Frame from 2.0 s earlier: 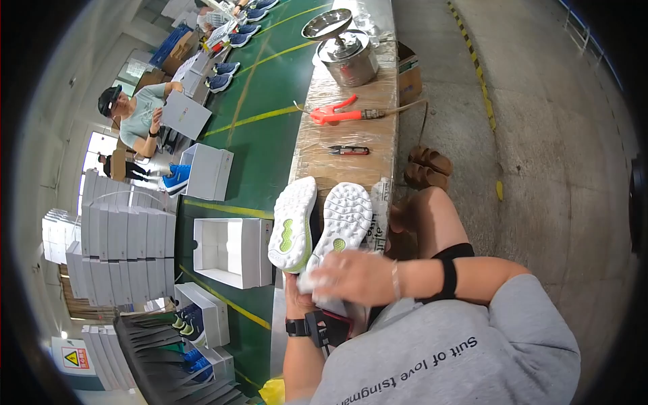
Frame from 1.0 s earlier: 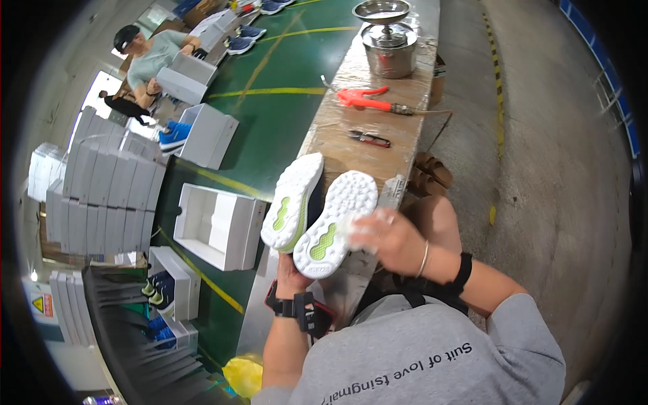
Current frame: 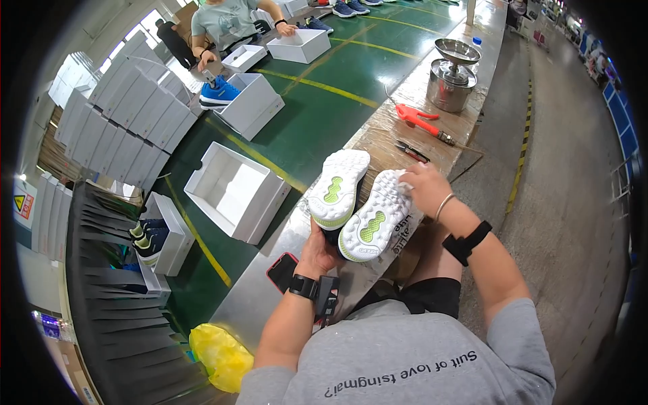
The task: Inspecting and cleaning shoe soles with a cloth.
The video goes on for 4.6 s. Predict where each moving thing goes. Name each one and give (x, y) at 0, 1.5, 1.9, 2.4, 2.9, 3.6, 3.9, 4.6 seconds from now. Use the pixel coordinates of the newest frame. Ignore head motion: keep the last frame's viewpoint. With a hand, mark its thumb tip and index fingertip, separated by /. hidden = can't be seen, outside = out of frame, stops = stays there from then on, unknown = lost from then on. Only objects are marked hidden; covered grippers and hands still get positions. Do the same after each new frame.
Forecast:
white cloth: (406, 184) (346, 158) (330, 209) (395, 163) (387, 181) (390, 185) (390, 181) (396, 184)
pair of navy and lime sneakers: (357, 205) (361, 205) (365, 193) (324, 159) (185, 201) (200, 201) (172, 191) (162, 194)
white shoebox: (236, 192) (236, 192) (236, 192) (236, 192) (236, 192) (228, 197) (191, 188) (184, 206)
pair of bright blue sneakers: (219, 92) (219, 92) (219, 92) (219, 92) (219, 92) (219, 92) (219, 92) (210, 116)
white shoebox: (250, 105) (250, 105) (250, 105) (250, 105) (250, 105) (250, 105) (250, 105) (233, 117)
left hand: (316, 205)/(348, 206) (328, 226)/(344, 228) (329, 219)/(345, 222) (290, 171)/(303, 180) (199, 225)/(181, 212) (253, 232)/(244, 201) (201, 207)/(193, 194) (240, 139)/(230, 133)
right hand: (411, 189)/(401, 184) (356, 162)/(348, 160) (356, 224)/(335, 227) (404, 168)/(394, 160) (395, 188)/(387, 179) (401, 192)/(391, 183) (399, 190)/(390, 180) (402, 197)/(396, 184)

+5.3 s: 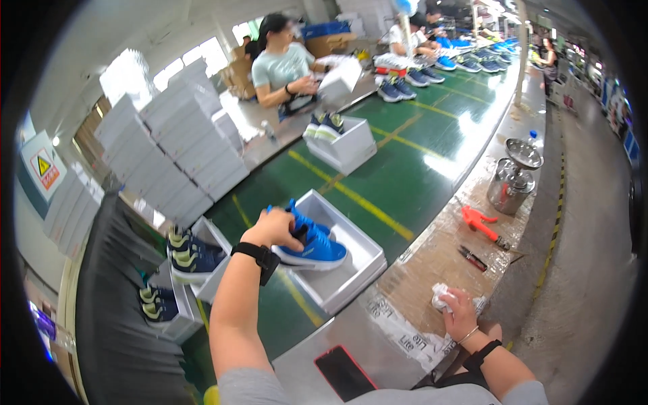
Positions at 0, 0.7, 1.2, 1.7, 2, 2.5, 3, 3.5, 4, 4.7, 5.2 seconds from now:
white cloth: (441, 297) (436, 296) (449, 294) (401, 349) (457, 283) (472, 294) (427, 317) (424, 279) (435, 258) (450, 280) (453, 282)
pair of bright blue sneakers: (307, 241) (297, 242) (374, 233) (416, 308) (420, 311) (417, 310) (414, 312) (421, 317) (426, 311) (315, 278) (275, 289)
white shoebox: (336, 255) (360, 291) stops
left hand: (297, 252)/(290, 233) (283, 266)/(269, 241) (369, 232)/(349, 246) (367, 318)/(388, 319) (391, 306)/(411, 311) (387, 305)/(407, 309) (376, 308)/(399, 312) (380, 308)/(403, 313) (390, 315)/(404, 314) (297, 292)/(272, 287) (281, 305)/(264, 282)
right hand: (447, 309)/(444, 297) (439, 311)/(437, 299) (451, 305)/(454, 291) (413, 365)/(405, 358) (464, 285)/(457, 280) (476, 304)/(472, 295) (437, 335)/(426, 326) (430, 284)/(421, 277) (439, 263)/(434, 258) (455, 289)/(452, 277) (457, 291)/(454, 281)

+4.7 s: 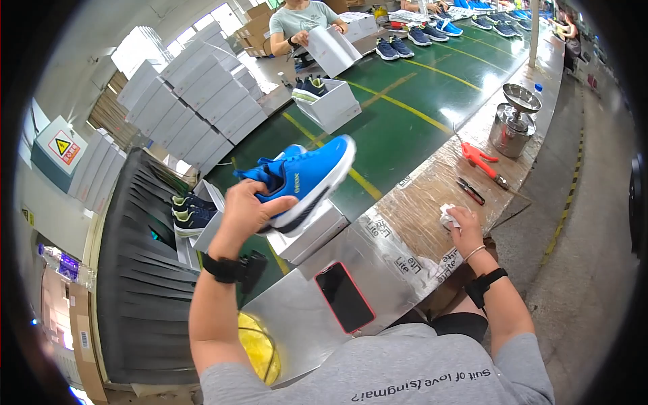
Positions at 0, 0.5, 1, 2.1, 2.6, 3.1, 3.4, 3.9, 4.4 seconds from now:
white cloth: (448, 216) (450, 218) (456, 220) (465, 216) (462, 215) (454, 215) stops
pair of navy and lime sneakers: (192, 216) (192, 216) (192, 216) (178, 225) (177, 227) stops
white shoebox: (208, 218) (208, 218) (208, 218) (199, 231) (193, 234) (190, 240) stops
pair of bright blue sneakers: (301, 180) (266, 206) (241, 201) (207, 203) stops
white shoebox: (307, 229) (307, 229) (275, 201) (222, 208) stops
left hand: (290, 201)/(270, 200) (283, 229)/(269, 208) (290, 237)/(288, 213) (220, 241)/(216, 237) (238, 249)/(213, 235) (296, 258)/(275, 250) (287, 261)/(271, 256) (280, 264)/(265, 261) (277, 267)/(264, 266)
right hand: (453, 226)/(449, 213) (455, 228)/(451, 216) (460, 229)/(457, 215) (469, 223)/(468, 209) (464, 224)/(464, 210) (454, 228)/(454, 213) stops

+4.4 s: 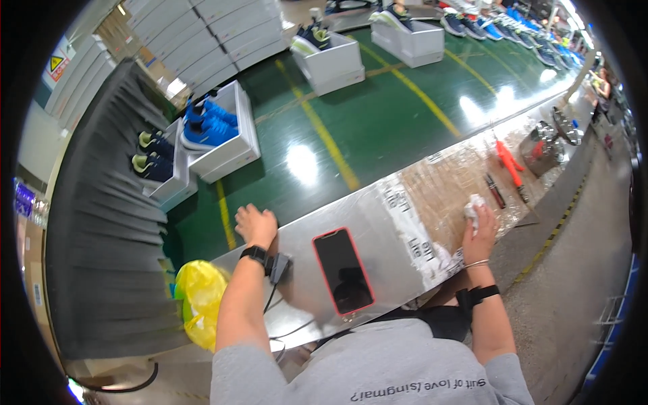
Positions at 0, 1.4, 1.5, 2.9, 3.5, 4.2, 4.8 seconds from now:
white cloth: (474, 208) (471, 208) (472, 208) (469, 204) (474, 218) (475, 223) (471, 213)
pair of navy and lime sneakers: (311, 39) (311, 39) (311, 39) (311, 39) (311, 39) (299, 58) (319, 83)
white shoebox: (330, 65) (330, 65) (330, 65) (330, 65) (330, 65) (317, 75) (323, 126)
left hand: (265, 213)/(251, 210) (267, 208)/(253, 204) (268, 208)/(253, 204) (265, 211)/(256, 208) (302, 82)/(298, 57) (317, 109)/(309, 99) (286, 127)/(292, 103)
right hand: (471, 222)/(477, 205) (465, 222)/(471, 207) (465, 222)/(471, 208) (462, 223)/(469, 206) (472, 234)/(477, 218) (473, 237)/(478, 221) (467, 229)/(474, 213)

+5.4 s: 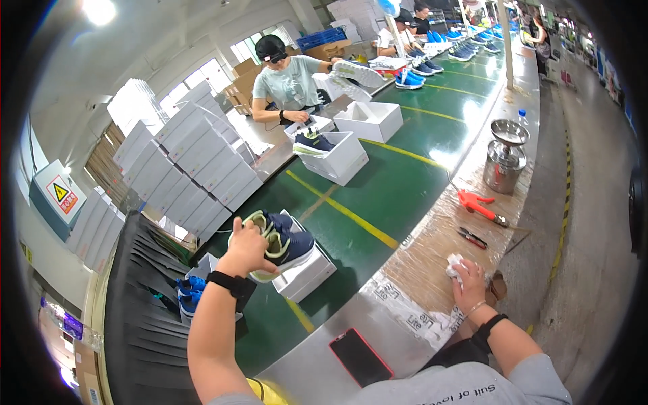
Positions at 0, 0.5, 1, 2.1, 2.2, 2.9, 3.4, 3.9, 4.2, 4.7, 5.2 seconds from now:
white cloth: (456, 266) (461, 265) (439, 260) (367, 312) (398, 264) (427, 255) (434, 256) (436, 251) (452, 249) (457, 248) (458, 251)
pair of navy and lime sneakers: (278, 243) (415, 290) (415, 289) (400, 301) (402, 307) (371, 296) (237, 268) (254, 273) (239, 270) (222, 268) (222, 268)
white shoebox: (302, 265) (302, 265) (302, 265) (302, 265) (302, 265) (302, 265) (302, 265) (302, 265) (251, 270) (245, 260) (245, 260)
pair of navy and lime sneakers: (313, 143) (313, 143) (313, 143) (313, 143) (313, 143) (313, 143) (313, 143) (313, 143) (313, 143) (313, 143) (321, 174)
white shoebox: (335, 158) (335, 158) (335, 158) (335, 158) (335, 158) (335, 158) (335, 158) (335, 158) (335, 158) (335, 158) (351, 186)
left hand: (276, 276)/(259, 251) (355, 285)/(383, 287) (364, 296)/(389, 297) (359, 314)/(377, 313) (367, 311)/(385, 311) (344, 287)/(366, 289) (250, 295)/(235, 281) (289, 298)/(284, 273) (267, 297)/(277, 274) (331, 225)/(325, 199) (346, 207)/(338, 191)
right hand: (457, 282)/(455, 267) (462, 280)/(463, 265) (442, 265)/(438, 259) (388, 308)/(377, 305) (408, 271)/(399, 267) (435, 259)/(427, 253) (443, 268)/(433, 257) (445, 263)/(434, 253) (459, 259)/(451, 250) (465, 261)/(457, 250) (464, 263)/(458, 251)

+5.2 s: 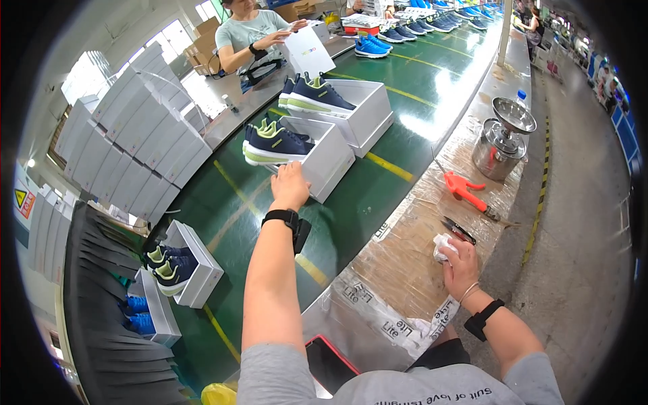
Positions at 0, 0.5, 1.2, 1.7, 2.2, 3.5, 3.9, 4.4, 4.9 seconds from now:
white cloth: (443, 248) (440, 246) (442, 246) (439, 245) (457, 259) (401, 295) (423, 270) (391, 239) (393, 234)
pair of navy and lime sneakers: (276, 145) (272, 150) (273, 213) (259, 223) (408, 314) (400, 304) (397, 316) (399, 324) (386, 328)
white shoebox: (314, 160) (305, 161) (311, 221) (321, 264) stops
left hand: (307, 185)/(297, 166) (299, 188)/(296, 180) (265, 233)/(263, 202) (248, 249)/(231, 218) (328, 289)/(355, 290) (330, 300)/(356, 294) (326, 315)/(350, 310) (340, 316)/(352, 324) (338, 312)/(357, 309)
right hand: (449, 263)/(444, 250) (446, 265)/(441, 252) (449, 263)/(443, 250) (442, 262)/(438, 251) (459, 273)/(461, 257) (417, 312)/(406, 303) (429, 294)/(421, 286) (402, 251)/(393, 246) (398, 239)/(392, 236)

